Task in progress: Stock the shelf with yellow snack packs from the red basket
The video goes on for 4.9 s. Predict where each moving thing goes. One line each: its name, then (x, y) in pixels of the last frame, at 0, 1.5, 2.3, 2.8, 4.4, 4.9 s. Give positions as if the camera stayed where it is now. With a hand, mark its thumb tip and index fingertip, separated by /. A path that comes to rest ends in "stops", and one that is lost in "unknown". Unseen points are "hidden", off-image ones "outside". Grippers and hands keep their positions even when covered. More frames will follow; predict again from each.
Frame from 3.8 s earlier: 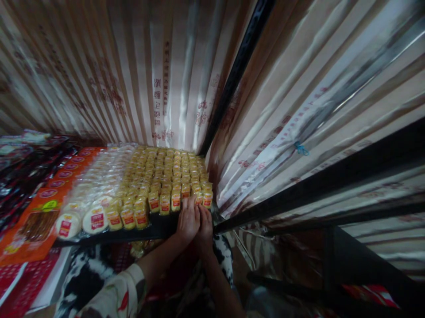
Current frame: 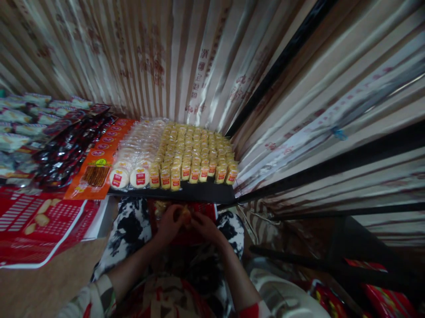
yellow snack pack with red label: (185, 215) (216, 174) (217, 174) (216, 175) stops
left hand: (183, 214)/(183, 209) (214, 174)/(219, 168) (217, 171)/(220, 166) (216, 177)/(220, 171) unknown
right hand: (192, 220)/(187, 216) (221, 185)/(218, 177) (222, 184)/(221, 177) (216, 187)/(213, 180) unknown

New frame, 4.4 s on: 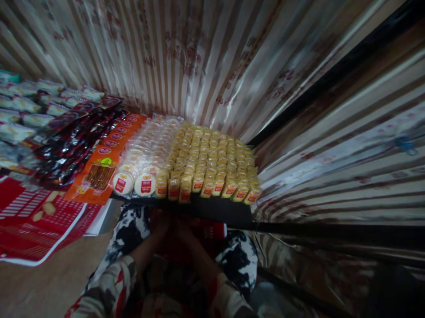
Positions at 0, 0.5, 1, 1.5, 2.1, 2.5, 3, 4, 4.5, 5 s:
yellow snack pack with red label: hidden hidden hidden (173, 228) (184, 231) (199, 220) (223, 211) (202, 200) (199, 194) (198, 191)

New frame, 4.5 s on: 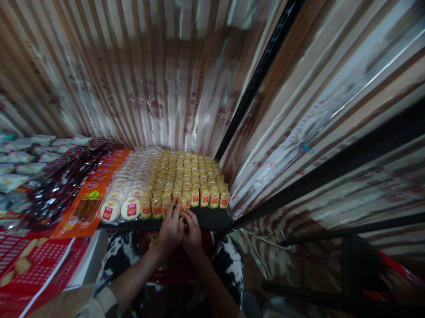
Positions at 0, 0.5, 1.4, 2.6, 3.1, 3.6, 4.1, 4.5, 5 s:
left hand: (180, 218)/(181, 201) (178, 223)/(180, 210) (179, 225)/(184, 212) (185, 229)/(190, 219) (185, 228)/(187, 213) (185, 228)/(186, 213) (185, 227)/(187, 216) (165, 234)/(171, 222) (165, 228)/(169, 213)
right hand: (182, 222)/(180, 213) (183, 222)/(181, 209) (188, 214)/(186, 202) (188, 220)/(182, 209) (187, 222)/(181, 209) stops

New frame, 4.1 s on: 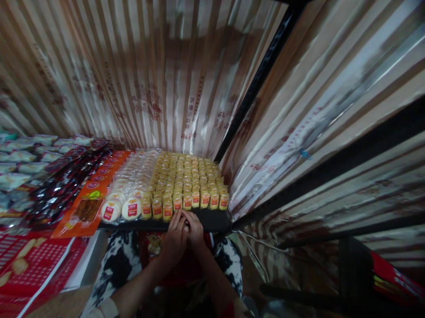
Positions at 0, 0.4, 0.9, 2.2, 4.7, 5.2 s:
left hand: (185, 227)/(187, 217) (165, 235)/(172, 222) (165, 228)/(169, 214) (179, 224)/(185, 209) unknown
right hand: (185, 223)/(179, 212) (184, 223)/(179, 211) (184, 223)/(179, 211) (189, 219)/(187, 206) unknown

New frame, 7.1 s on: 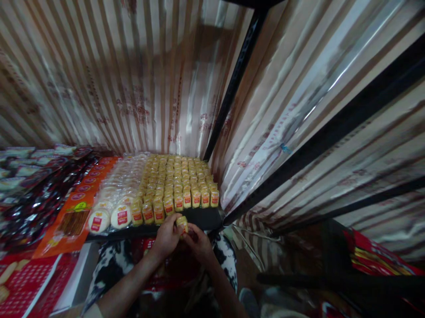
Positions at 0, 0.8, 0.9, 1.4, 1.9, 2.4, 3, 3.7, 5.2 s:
yellow snack pack with red label: (182, 225) (189, 207) (188, 207) (188, 205) (188, 202) (188, 201) (180, 202) stops
left hand: (180, 225)/(182, 216) (187, 222)/(187, 209) (187, 222)/(188, 209) (187, 224)/(189, 211) (188, 221)/(190, 211) (186, 222)/(190, 212) (188, 220)/(190, 213) (178, 243)/(186, 239) unknown
right hand: (183, 234)/(183, 225) (192, 213)/(192, 207) (192, 212)/(192, 207) (192, 212)/(194, 210) (193, 214)/(189, 211) (194, 216)/(188, 209) (193, 216)/(188, 206) (195, 223)/(187, 217) unknown

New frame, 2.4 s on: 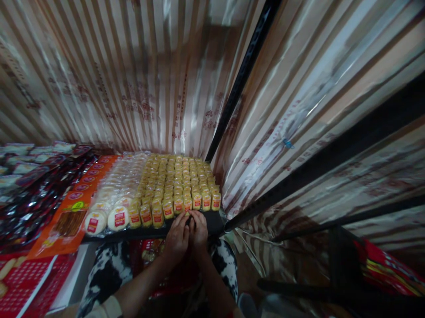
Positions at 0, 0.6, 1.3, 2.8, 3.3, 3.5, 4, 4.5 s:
yellow snack pack with red label: hidden hidden hidden hidden hidden hidden (167, 254) (187, 233)
left hand: (185, 226)/(189, 216) (187, 224)/(190, 216) (176, 249)/(185, 244) unknown
right hand: (193, 220)/(188, 212) (193, 220)/(188, 209) (194, 228)/(186, 221) unknown

